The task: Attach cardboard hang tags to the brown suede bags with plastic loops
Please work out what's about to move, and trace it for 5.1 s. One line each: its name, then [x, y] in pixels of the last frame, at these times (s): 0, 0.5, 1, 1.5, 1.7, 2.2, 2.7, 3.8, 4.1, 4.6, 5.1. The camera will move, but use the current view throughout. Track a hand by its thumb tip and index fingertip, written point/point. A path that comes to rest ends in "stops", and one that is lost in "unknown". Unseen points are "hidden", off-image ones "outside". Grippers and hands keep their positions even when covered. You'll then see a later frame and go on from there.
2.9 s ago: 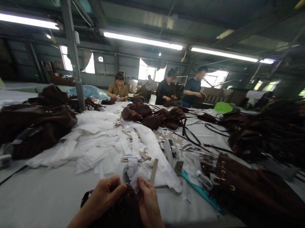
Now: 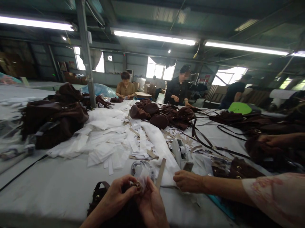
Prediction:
brown bag strap with gold buckle: [138, 187] [136, 179] [133, 168] [127, 162] [127, 159] [123, 156] [126, 159] [120, 160] [119, 158] [122, 157] [112, 166]
translucent white protective sleeve: [143, 181] [141, 174] [137, 165] [135, 156] [134, 153] [129, 151] [133, 153] [126, 151] [125, 150] [124, 154] [123, 158]
left hand: [138, 186]/[138, 186] [133, 177]/[136, 174] [132, 171]/[130, 152] [127, 164]/[125, 164] [123, 165]/[125, 158] [121, 163]/[120, 160] [121, 171]/[121, 166] [118, 166]/[121, 160] [117, 165]/[120, 159] [116, 164]/[116, 154] [106, 168]/[110, 173]

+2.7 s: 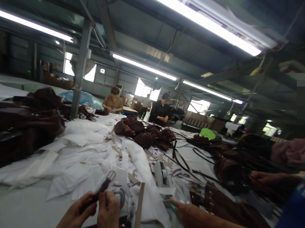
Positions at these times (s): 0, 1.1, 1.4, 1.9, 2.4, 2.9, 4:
brown bag strap with gold buckle: [104, 186] [97, 188] [96, 186] [100, 184] [84, 196] [79, 204] [69, 213]
translucent white protective sleeve: [113, 179] [106, 176] [105, 175] [103, 180] [100, 184] [86, 195] [80, 201]
left hand: [96, 203]/[97, 196] [94, 197]/[99, 188] [92, 195]/[97, 186] [91, 194]/[93, 179] [76, 201]/[79, 207] [84, 204]/[80, 211] [64, 219]/[70, 219]
right hand: [104, 193]/[98, 203] [102, 191]/[99, 188] [102, 188]/[98, 190] [94, 193]/[90, 199] [96, 192]/[92, 194] [85, 206]/[79, 209] outside

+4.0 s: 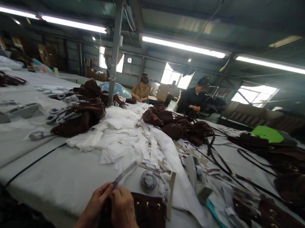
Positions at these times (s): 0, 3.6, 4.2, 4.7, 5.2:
brown bag strap with gold buckle: [117, 182] [139, 194] [169, 196] [165, 193] [162, 190]
translucent white protective sleeve: [123, 175] [139, 193] [169, 196] [165, 193] [162, 190]
left hand: [114, 185]/[117, 186] [114, 194]/[107, 200] [169, 195]/[164, 203] [167, 194]/[158, 202] [162, 185]/[155, 192]
right hand: [117, 194]/[112, 197] [172, 188]/[164, 193] [178, 189]/[170, 196] [172, 187]/[168, 194] [174, 188]/[167, 190]

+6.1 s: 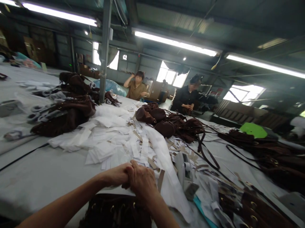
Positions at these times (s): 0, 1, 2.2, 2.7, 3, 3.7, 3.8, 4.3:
brown bag strap with gold buckle: hidden [133, 176] [132, 176] [131, 175] [129, 175] [126, 176] [125, 176] [120, 177]
translucent white protective sleeve: hidden [133, 176] [132, 176] [131, 175] [129, 175] [126, 176] [125, 176] [120, 177]
left hand: [132, 181]/[130, 185] [133, 180]/[134, 187] [134, 174]/[131, 187] [129, 177]/[130, 174] [127, 171]/[123, 179] [121, 176]/[121, 182] [122, 176]/[124, 177] [118, 174]/[118, 180]

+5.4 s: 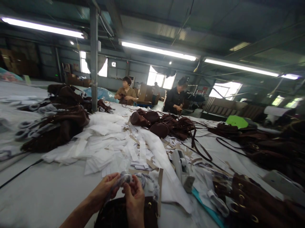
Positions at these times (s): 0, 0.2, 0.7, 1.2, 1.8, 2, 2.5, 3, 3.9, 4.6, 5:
brown bag strap with gold buckle: [125, 180] [129, 183] [132, 188] [123, 189] [122, 188] [121, 187] [117, 180] [114, 178] [119, 182] [122, 190] [123, 190]
translucent white protective sleeve: [125, 180] [129, 183] [132, 188] [123, 189] [122, 188] [121, 187] [117, 180] [114, 178] [119, 182] [122, 190] [123, 190]
short cardboard strip: hidden hidden hidden hidden hidden hidden hidden [141, 159] [122, 188] [121, 180] [122, 179]
left hand: [124, 175]/[123, 183] [128, 182]/[124, 190] [129, 191]/[130, 188] [122, 189]/[125, 187] [121, 186]/[124, 189] [121, 185]/[123, 188] [117, 178]/[118, 184] [112, 174]/[114, 180] [116, 180]/[121, 177] [119, 187]/[122, 180] unknown
right hand: [127, 182]/[130, 177] [130, 183]/[127, 190] [131, 187]/[129, 196] [127, 184]/[125, 191] [128, 182]/[125, 187] [126, 181]/[123, 187] [141, 168]/[139, 167] [142, 161]/[142, 162] [121, 179]/[119, 188] [124, 188]/[120, 190] unknown

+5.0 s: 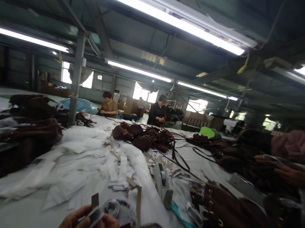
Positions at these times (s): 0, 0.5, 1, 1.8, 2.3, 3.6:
brown bag strap with gold buckle: [93, 215] [95, 215] [94, 213] [94, 206] [95, 218] [99, 213]
translucent white protective sleeve: [93, 215] [95, 215] [94, 213] [94, 206] [95, 218] [99, 213]
short cardboard strip: [93, 202] [95, 200] [93, 204] [94, 211] [100, 204] [103, 207]

